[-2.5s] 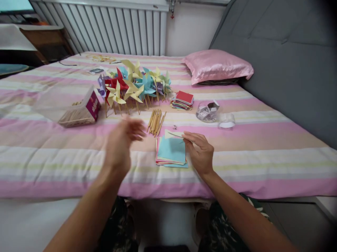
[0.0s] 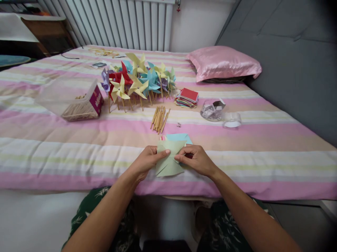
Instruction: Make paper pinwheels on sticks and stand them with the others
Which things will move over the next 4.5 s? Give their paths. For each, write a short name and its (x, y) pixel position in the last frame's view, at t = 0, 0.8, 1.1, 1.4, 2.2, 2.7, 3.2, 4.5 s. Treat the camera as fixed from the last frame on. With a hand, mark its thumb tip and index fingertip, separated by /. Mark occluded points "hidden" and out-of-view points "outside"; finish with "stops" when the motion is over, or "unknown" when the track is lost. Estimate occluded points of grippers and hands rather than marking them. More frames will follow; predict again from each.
light green pinwheel paper: (170, 157) (170, 158) (171, 155) (171, 148) (181, 107) (175, 96) (178, 98) (174, 102)
left hand: (172, 152)/(174, 157) (176, 159)/(174, 159) (175, 155)/(173, 153) (174, 148)/(172, 147) (185, 109)/(183, 104) (178, 96)/(175, 94) (179, 100)/(178, 98) (177, 99)/(174, 100)
right hand: (175, 157)/(177, 162) (175, 157)/(178, 162) (175, 155)/(177, 151) (178, 150)/(183, 133) (186, 108)/(185, 109) (178, 95)/(179, 99) (181, 97)/(179, 99) (177, 100)/(175, 103)

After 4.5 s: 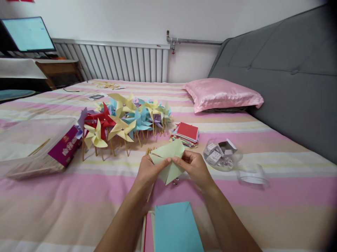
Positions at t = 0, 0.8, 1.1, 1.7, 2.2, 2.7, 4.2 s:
light green pinwheel paper: (170, 160) (154, 151) (157, 154) (158, 154) (162, 153) (164, 154) (168, 154)
left hand: (174, 158)/(171, 153) (154, 150)/(152, 146) (157, 152)/(156, 146) (163, 152)/(163, 150) (164, 154)/(164, 149) (167, 155)/(167, 150) (169, 155)/(168, 148)
right hand: (173, 157)/(172, 158) (175, 162)/(171, 158) (169, 168)/(162, 162) (168, 163)/(167, 164) (171, 157)/(172, 160) (172, 155)/(175, 159) (173, 154)/(181, 142)

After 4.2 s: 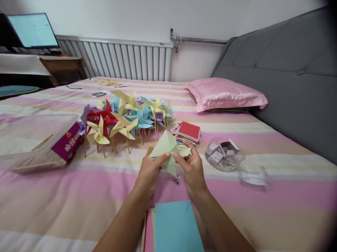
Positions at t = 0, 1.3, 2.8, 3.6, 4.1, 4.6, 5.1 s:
light green pinwheel paper: (170, 153) (170, 160) (163, 150) (165, 151) (166, 152) (171, 152) (177, 155)
left hand: (171, 153)/(169, 146) (171, 157)/(169, 154) (166, 151)/(165, 149) (169, 153)/(168, 149) (168, 152)/(167, 150) (170, 152)/(168, 147) (171, 154)/(174, 153)
right hand: (175, 152)/(184, 141) (178, 155)/(182, 141) (170, 156)/(171, 160) (173, 154)/(174, 158) (171, 155)/(175, 158) (171, 153)/(171, 153) (178, 154)/(177, 154)

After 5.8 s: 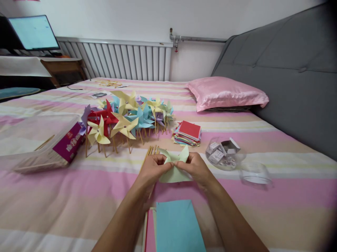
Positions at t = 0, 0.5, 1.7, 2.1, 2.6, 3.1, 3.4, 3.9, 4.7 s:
light green pinwheel paper: (174, 165) (166, 155) (163, 152) (161, 150) (165, 149) (167, 149) (167, 149) (168, 150) (162, 150)
left hand: (177, 165)/(172, 166) (167, 154)/(164, 156) (163, 152)/(159, 155) (164, 152)/(160, 155) (168, 153)/(164, 160) (169, 154)/(169, 155) (171, 156)/(170, 157) (171, 156)/(169, 162) (164, 153)/(161, 160)
right hand: (173, 164)/(173, 163) (178, 152)/(180, 148) (164, 169)/(159, 166) (167, 159)/(166, 161) (170, 156)/(169, 159) (171, 155)/(171, 159) (171, 155)/(171, 160) (170, 157)/(170, 160) (183, 177)/(177, 180)

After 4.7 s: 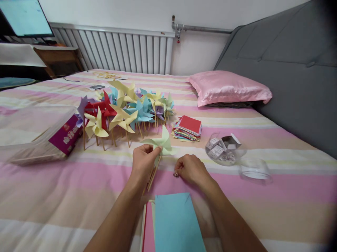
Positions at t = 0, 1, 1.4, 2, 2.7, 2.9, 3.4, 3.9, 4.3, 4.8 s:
light green pinwheel paper: (162, 143) (162, 144) (162, 144) (162, 143) (163, 143) (163, 143) (164, 143) (168, 145) stops
metal thumbtack: hidden hidden hidden (177, 157) hidden hidden hidden (169, 151) (170, 151) hidden
left hand: (163, 147)/(160, 153) (163, 147)/(159, 155) (163, 147)/(159, 155) (164, 147)/(160, 154) (164, 146)/(159, 154) (164, 146)/(161, 153) (168, 147)/(163, 156) (173, 150)/(170, 155) (173, 150)/(169, 156) (173, 150)/(166, 160)
right hand: (182, 172)/(176, 174) (181, 163)/(175, 156) (180, 163)/(174, 162) (182, 156)/(175, 156) (184, 158)/(179, 159) (182, 148)/(181, 148) (171, 152)/(172, 151) stops

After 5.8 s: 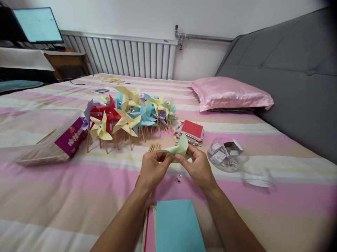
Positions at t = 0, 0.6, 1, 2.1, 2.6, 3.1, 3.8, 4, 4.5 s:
light green pinwheel paper: (178, 148) (180, 151) (180, 151) (188, 148) (187, 148) (187, 148) (190, 160) (193, 164) (192, 162)
wooden stick: hidden hidden hidden hidden hidden hidden (170, 151) (175, 155) (179, 155)
left hand: (176, 156)/(175, 161) (175, 156)/(173, 165) (176, 159)/(168, 169) (153, 153)/(152, 157) (151, 166)/(146, 168) (148, 165)/(149, 168) (169, 154)/(170, 157) (172, 156)/(173, 160) (173, 159)/(175, 159)
right hand: (176, 154)/(175, 146) (176, 155)/(173, 152) (176, 155)/(174, 153) (187, 148)/(186, 145) (186, 148)/(186, 144) (186, 149)/(185, 145) (190, 159)/(191, 161) (193, 158)/(194, 159) (191, 159)/(192, 158)

